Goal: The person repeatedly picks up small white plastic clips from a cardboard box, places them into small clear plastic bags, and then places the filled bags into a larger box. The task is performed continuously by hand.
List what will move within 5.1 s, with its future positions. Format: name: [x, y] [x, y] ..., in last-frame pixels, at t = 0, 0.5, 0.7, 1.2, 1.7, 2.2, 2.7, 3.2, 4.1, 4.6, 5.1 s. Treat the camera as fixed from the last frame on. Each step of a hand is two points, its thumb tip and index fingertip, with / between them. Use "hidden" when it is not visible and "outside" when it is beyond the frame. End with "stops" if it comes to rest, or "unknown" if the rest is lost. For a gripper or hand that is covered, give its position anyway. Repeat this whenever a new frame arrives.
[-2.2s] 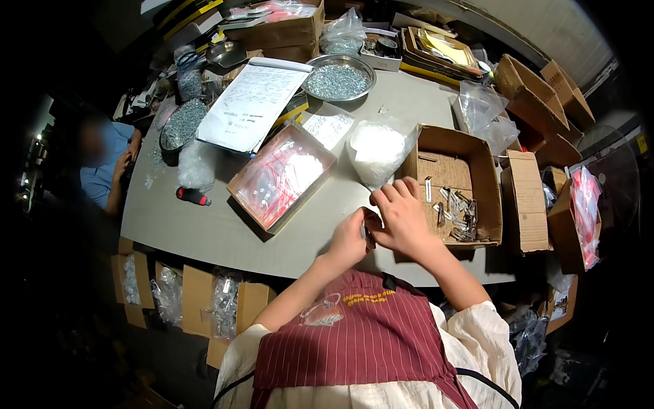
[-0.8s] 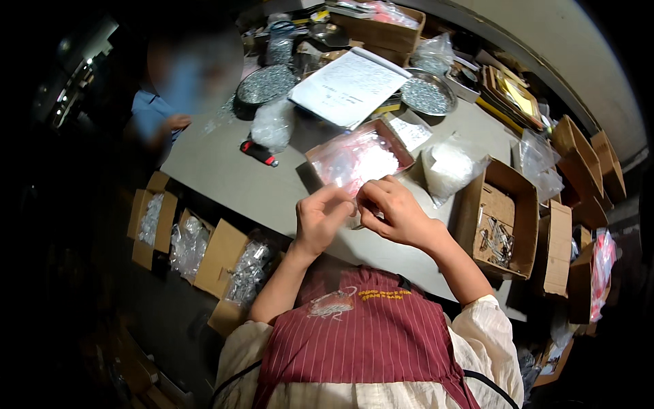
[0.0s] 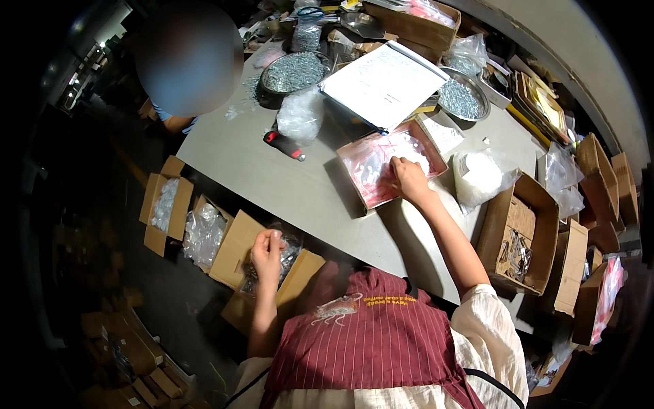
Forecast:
small clear zip bag: [390, 174] [412, 189] [413, 215] [404, 247] [396, 245] [411, 229] [401, 229] [398, 232] [418, 225] [438, 227] [432, 225]
handful of white plastic clips: hidden hidden hidden hidden hidden hidden [510, 150] [451, 203] [447, 207] stops
left hand: [275, 232]/[279, 235] [385, 199]/[392, 186] [400, 218]/[409, 212] [411, 236]/[404, 237] [399, 243]/[404, 242] [418, 227]/[423, 224] [404, 225]/[408, 223] [407, 232]/[393, 228] [420, 233]/[417, 220] [434, 235]/[433, 220] [426, 233]/[430, 217]
right hand: [390, 178]/[396, 168] [429, 180]/[420, 185] [429, 204]/[422, 209] [455, 212]/[461, 206] [462, 177]/[477, 150] [475, 155]/[479, 143] [503, 152]/[504, 149] [446, 204]/[451, 196] [455, 211]/[451, 205] [453, 219]/[447, 214] [447, 225]/[445, 210]

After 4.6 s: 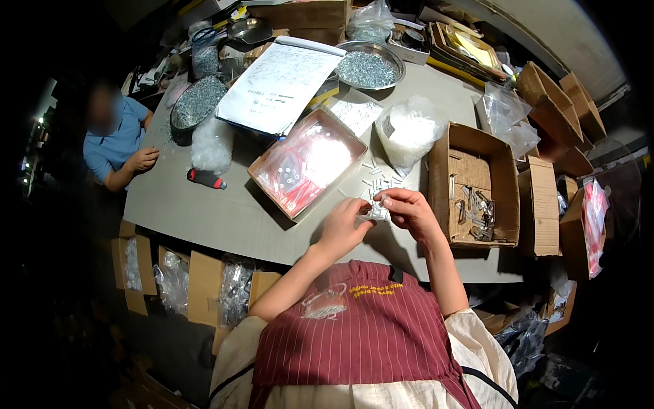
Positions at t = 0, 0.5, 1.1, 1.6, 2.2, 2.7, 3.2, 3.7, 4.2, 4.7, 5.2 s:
small clear zip bag: [372, 213] [365, 213] [369, 231] [366, 230] [362, 229] [380, 225] [385, 228] [376, 197] [326, 219] [263, 274] [225, 276]
small metal brackets: hidden hidden hidden hidden [445, 172] [440, 186] [389, 217] [375, 201] [315, 243] [266, 277] [229, 281]
left hand: [371, 222]/[366, 206] [363, 222]/[361, 205] [374, 233]/[370, 226] [377, 231]/[372, 225] [370, 231]/[368, 223] [395, 229]/[386, 221] [392, 236]/[392, 220] [359, 201]/[365, 189] [317, 207]/[315, 207] [247, 267]/[246, 266] [215, 279]/[216, 279]
right hand: [385, 201]/[377, 197] [379, 209]/[373, 194] [415, 227]/[404, 214] [466, 203]/[474, 200] [450, 176]/[449, 171] [450, 180]/[449, 178] [393, 223]/[396, 208] [390, 194]/[390, 194] [328, 218]/[330, 204] [280, 270]/[279, 257] [305, 171]/[310, 157]

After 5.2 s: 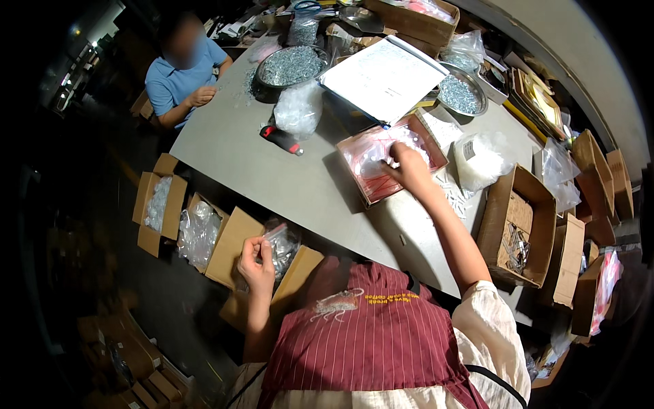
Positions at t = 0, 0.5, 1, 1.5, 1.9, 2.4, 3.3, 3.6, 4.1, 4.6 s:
small clear zip bag: [384, 166] [407, 177] [389, 263] [368, 241] [376, 238] [433, 240] [471, 237] [465, 238] [441, 228] [418, 226]
small metal brackets: hidden hidden hidden hidden hidden hidden hidden hidden [501, 190] [486, 205]
left hand: [264, 241]/[264, 242] [349, 206]/[349, 196] [392, 247]/[405, 240] [359, 238]/[363, 226] [379, 234]/[385, 227] [431, 236]/[439, 231] [465, 240]/[472, 229] [465, 237]/[477, 224] [444, 239]/[443, 229] [426, 232]/[423, 224]
right hand: [385, 165]/[392, 154] [420, 180]/[404, 176] [401, 251]/[392, 253] [405, 208]/[413, 203] [410, 217]/[416, 216] [449, 242]/[450, 240] [485, 247]/[489, 233] [475, 259]/[468, 239] [499, 200]/[499, 194] [489, 212]/[496, 205]

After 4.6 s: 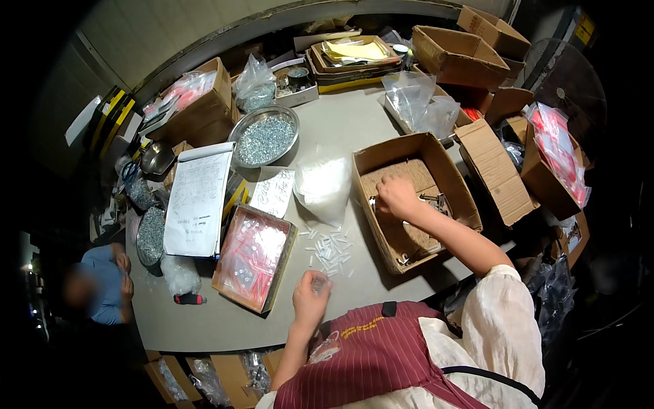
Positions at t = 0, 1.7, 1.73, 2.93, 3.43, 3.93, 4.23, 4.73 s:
small clear zip bag: [319, 284] [334, 281] [332, 284] [237, 352] hidden hidden hidden hidden
small clear zip bag: hidden hidden hidden hidden [259, 244] [280, 296] [295, 311] [323, 303]
small metal brackets: [375, 200] [330, 281] [328, 285] [238, 353] hidden hidden hidden hidden
left hand: [330, 283]/[322, 279] [350, 278]/[338, 267] [348, 282]/[339, 270] [228, 354]/[230, 353] [235, 346]/[234, 341] [272, 302]/[269, 297] [293, 301]/[292, 302] [330, 298]/[320, 299]
right hand: [382, 203]/[384, 192] [341, 283]/[326, 269] [342, 286]/[326, 274] [259, 303]/[258, 293] [266, 246]/[265, 241] [292, 290]/[289, 283] [355, 244]/[353, 236] [352, 256]/[355, 249]

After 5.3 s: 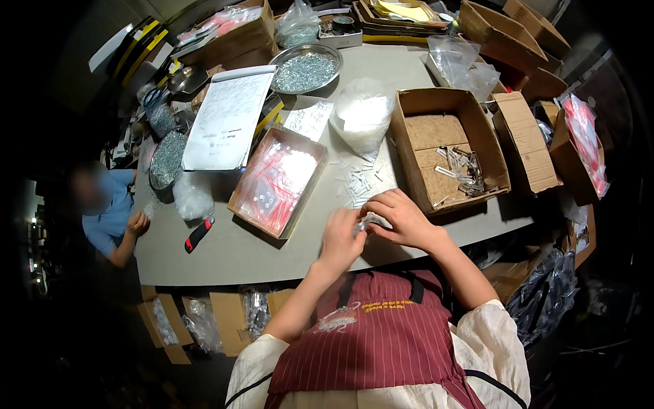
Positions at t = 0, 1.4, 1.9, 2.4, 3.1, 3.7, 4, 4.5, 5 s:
small clear zip bag: [364, 223] [407, 206] [417, 191] [427, 187] [421, 177] [252, 294] [251, 331] hidden hidden
small clear zip bag: hidden hidden hidden hidden hidden hidden [277, 182] [265, 240] [324, 264]
small metal brackets: hidden [427, 146] [439, 160] [428, 186] [423, 182] [255, 296] hidden hidden hidden
left hand: [362, 229]/[362, 215] [414, 198]/[410, 193] [423, 190]/[418, 181] [432, 195]/[425, 183] [404, 175]/[404, 173] [246, 299]/[246, 295] [257, 331]/[257, 328] [265, 270]/[245, 254] [313, 258]/[314, 257]
right hand: [376, 223]/[372, 214] [437, 148]/[431, 144] [441, 156]/[440, 152] [444, 177]/[428, 165] [434, 165]/[432, 150] [303, 209]/[300, 205] [286, 190]/[276, 189] [273, 229]/[276, 224] [391, 188]/[388, 177]

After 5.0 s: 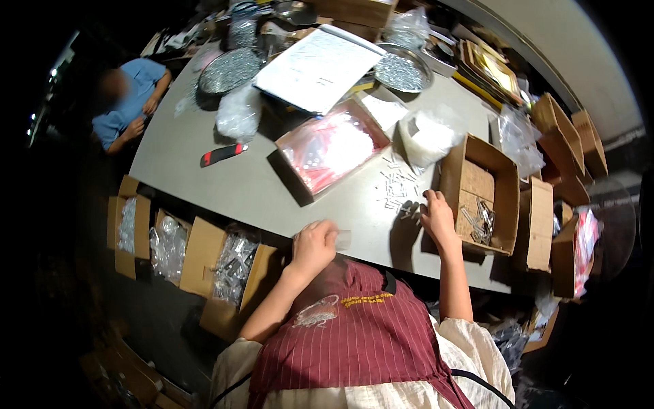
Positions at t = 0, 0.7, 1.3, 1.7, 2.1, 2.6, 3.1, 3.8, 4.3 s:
small clear zip bag: [340, 240] [382, 226] [416, 227] [410, 219] [403, 220] [404, 217] [414, 220] [441, 226] [437, 225]
small metal brackets: hidden hidden hidden [465, 207] [469, 212] [468, 232] [465, 230] [455, 215] [439, 226]
left hand: [333, 231]/[334, 230] [377, 229]/[374, 222] [411, 233]/[421, 218] [416, 224]/[417, 216] [408, 221]/[409, 214] [407, 221]/[409, 214] [417, 223]/[419, 217] [440, 231]/[441, 219] [440, 234]/[441, 221]
right hand: [422, 206]/[424, 196] [405, 225]/[411, 217] [427, 256]/[414, 235] [462, 205]/[466, 202] [469, 216]/[470, 214] [469, 234]/[469, 230] [468, 230]/[468, 229] [453, 235]/[455, 218] [457, 224]/[460, 220]

